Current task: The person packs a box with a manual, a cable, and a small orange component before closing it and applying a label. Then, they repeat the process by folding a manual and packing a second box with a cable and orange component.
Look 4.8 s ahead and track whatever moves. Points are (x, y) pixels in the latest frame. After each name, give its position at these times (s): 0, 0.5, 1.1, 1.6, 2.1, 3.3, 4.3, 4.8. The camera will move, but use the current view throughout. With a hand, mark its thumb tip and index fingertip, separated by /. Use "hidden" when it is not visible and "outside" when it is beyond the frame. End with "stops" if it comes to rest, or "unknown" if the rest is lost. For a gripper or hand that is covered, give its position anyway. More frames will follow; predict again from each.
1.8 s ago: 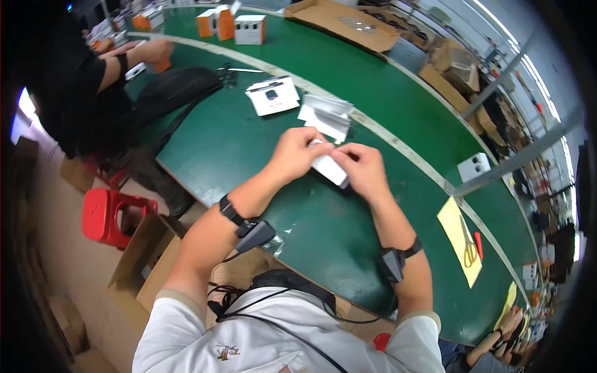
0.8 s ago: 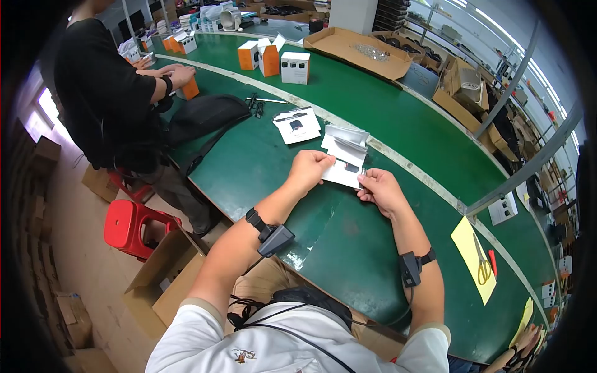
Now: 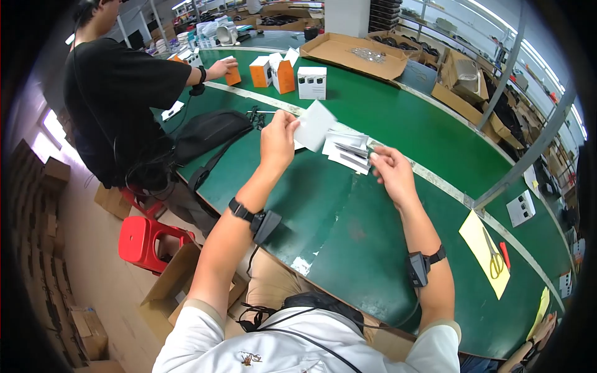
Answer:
white and orange product box: (283, 75) (283, 75) (283, 75) (283, 75) (304, 93) (250, 259) (233, 251) (216, 249)
white paper manual: (314, 126) (341, 162) (349, 190) (340, 169) (330, 154) (347, 232) (329, 215) (327, 214)
left hand: (293, 123)/(288, 121) (338, 162)/(339, 157) (345, 173)/(341, 174) (326, 156)/(324, 161) (318, 159)/(321, 157) (314, 223)/(313, 206) (315, 250)/(315, 224) (312, 247)/(312, 223)
right hand: (371, 157)/(372, 152) (364, 176)/(349, 161) (349, 176)/(352, 179) (348, 166)/(351, 171) (320, 88)/(323, 88) (373, 228)/(371, 227) (343, 212)/(342, 206) (344, 203)/(341, 203)

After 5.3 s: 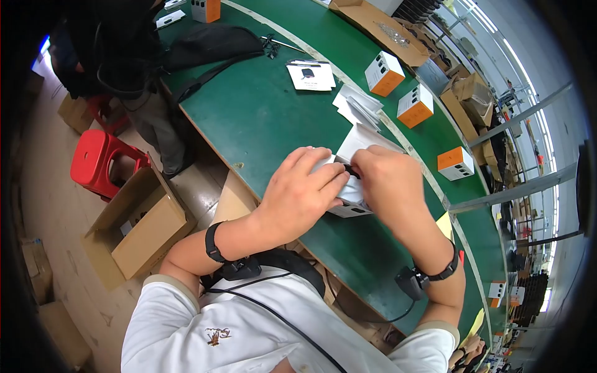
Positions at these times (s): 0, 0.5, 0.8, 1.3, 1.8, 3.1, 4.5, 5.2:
white and orange product box: (349, 196) (346, 190) (356, 196) (374, 195) (373, 198) (436, 127) (500, 231) (500, 231)
white paper manual: (310, 76) (310, 76) (310, 76) (310, 76) (310, 76) (315, 72) (358, 133) (357, 161)
left hand: (334, 204)/(346, 178) (331, 190)/(330, 143) (337, 198)/(349, 159) (337, 199)/(353, 182) (335, 198)/(348, 181) (309, 87)/(311, 81) (359, 128)/(355, 125) (364, 137)/(355, 138)
right hand: (367, 170)/(366, 168) (365, 171)/(363, 168) (363, 172)/(361, 167) (371, 187)/(379, 164) (362, 209)/(367, 193) (432, 136)/(443, 123) (380, 147)/(378, 125) (363, 143)/(363, 147)

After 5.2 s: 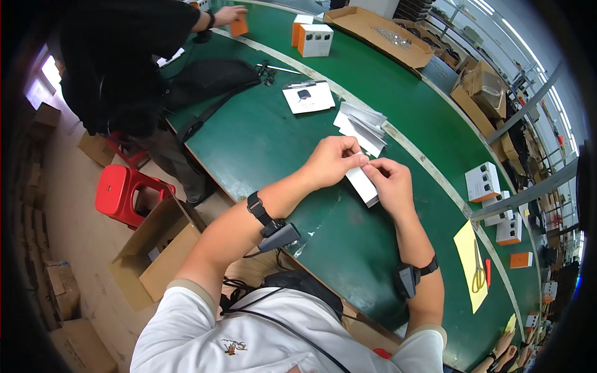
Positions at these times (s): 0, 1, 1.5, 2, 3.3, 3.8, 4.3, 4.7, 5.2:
white paper manual: (363, 183) (358, 169) (369, 144) hidden hidden hidden hidden hidden hidden
white paper manual: (308, 97) (308, 97) (313, 95) (374, 126) (372, 175) (368, 182) (360, 172) (366, 163) (370, 143)
left hand: (365, 158)/(357, 160) (353, 148)/(344, 153) (301, 111)/(301, 108) (346, 115)/(347, 117) (368, 164)/(369, 164) (370, 164)/(362, 168) (356, 150)/(351, 157) (338, 134)/(330, 128) (303, 108)/(301, 108)
right hand: (365, 164)/(366, 168) (372, 163)/(371, 170) (385, 150)/(382, 154) (400, 151)/(403, 140) (375, 164)/(373, 169) (372, 169)/(372, 171) (374, 169)/(373, 175) (382, 163)/(381, 171) (390, 151)/(392, 148)

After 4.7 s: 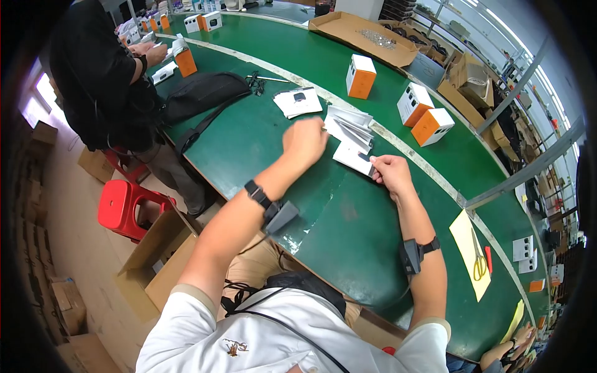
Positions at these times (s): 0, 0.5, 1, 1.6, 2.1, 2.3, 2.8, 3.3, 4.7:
white paper manual: (354, 159) (357, 140) hidden hidden hidden hidden hidden hidden hidden
white paper manual: (300, 101) (303, 101) (378, 156) (357, 164) (358, 176) (358, 172) (353, 160) (361, 153) hidden
white paper manual: hidden hidden (299, 102) (299, 102) (299, 102) (299, 102) (299, 102) (304, 99) (361, 164)
left hand: (325, 134)/(318, 129) (293, 113)/(291, 113) (362, 150)/(361, 149) (359, 155)/(355, 155) (359, 159)/(351, 161) (357, 154)/(350, 158) (346, 138)/(342, 147) (306, 108)/(303, 102) (359, 151)/(358, 153)
right hand: (370, 158)/(369, 165) (377, 146)/(379, 144) (389, 148)/(388, 142) (366, 157)/(365, 160) (358, 165)/(358, 168) (360, 164)/(360, 169) (366, 156)/(363, 165) (377, 157)/(375, 162) (366, 155)/(365, 159)

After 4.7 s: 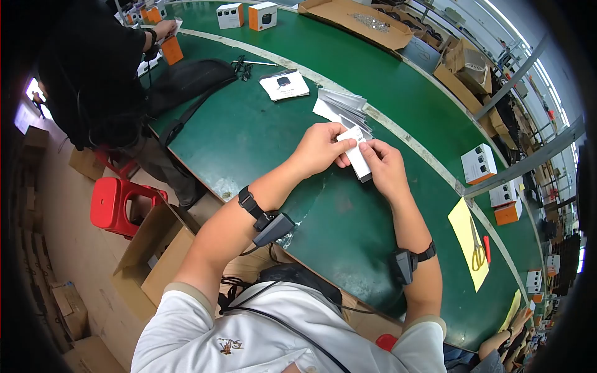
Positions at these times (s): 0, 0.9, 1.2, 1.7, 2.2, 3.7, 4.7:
white paper manual: (356, 154) (353, 164) (352, 155) (351, 143) (361, 135) hidden hidden
white paper manual: (285, 85) (285, 85) (285, 85) (285, 85) (292, 85) (357, 165) (356, 148)
left hand: (354, 140)/(353, 142) (351, 140)/(344, 143) (343, 131)/(339, 137) (335, 127)/(331, 130) (282, 98)/(279, 97) (359, 146)/(355, 146) (341, 130)/(338, 142)
right hand: (361, 144)/(361, 148) (357, 153)/(357, 158) (361, 150)/(359, 158) (373, 150)/(372, 161) (387, 145)/(387, 142) (359, 150)/(360, 156) (373, 147)/(372, 157)

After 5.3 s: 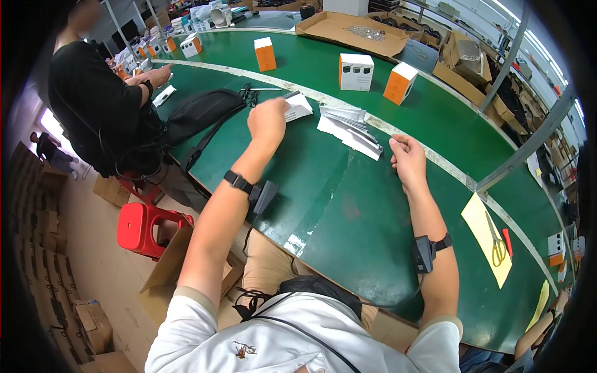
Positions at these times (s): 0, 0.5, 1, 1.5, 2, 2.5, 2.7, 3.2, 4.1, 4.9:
white paper manual: (295, 107) (356, 147) (356, 157) (354, 171) (353, 165) (356, 160) (342, 143) (352, 139) hidden hidden
white paper manual: hidden (288, 109) (288, 109) (288, 109) (288, 109) (288, 109) (288, 109) (293, 106) (352, 146) (357, 163)
left hand: (285, 112)/(285, 109) (349, 140)/(349, 137) (349, 149)/(351, 143) (351, 153)/(348, 152) (346, 146)/(342, 150) (340, 149)/(340, 149) (326, 134)/(324, 133) (279, 119)/(279, 122) (347, 144)/(348, 142) (353, 154)/(352, 156)
right hand: (391, 142)/(393, 140) (375, 148)/(370, 133) (362, 153)/(360, 156) (354, 160)/(358, 162) (361, 156)/(364, 160) (371, 158)/(371, 164) (373, 157)/(372, 160) (372, 160)/(371, 160) (364, 155)/(358, 139) (360, 153)/(359, 159)

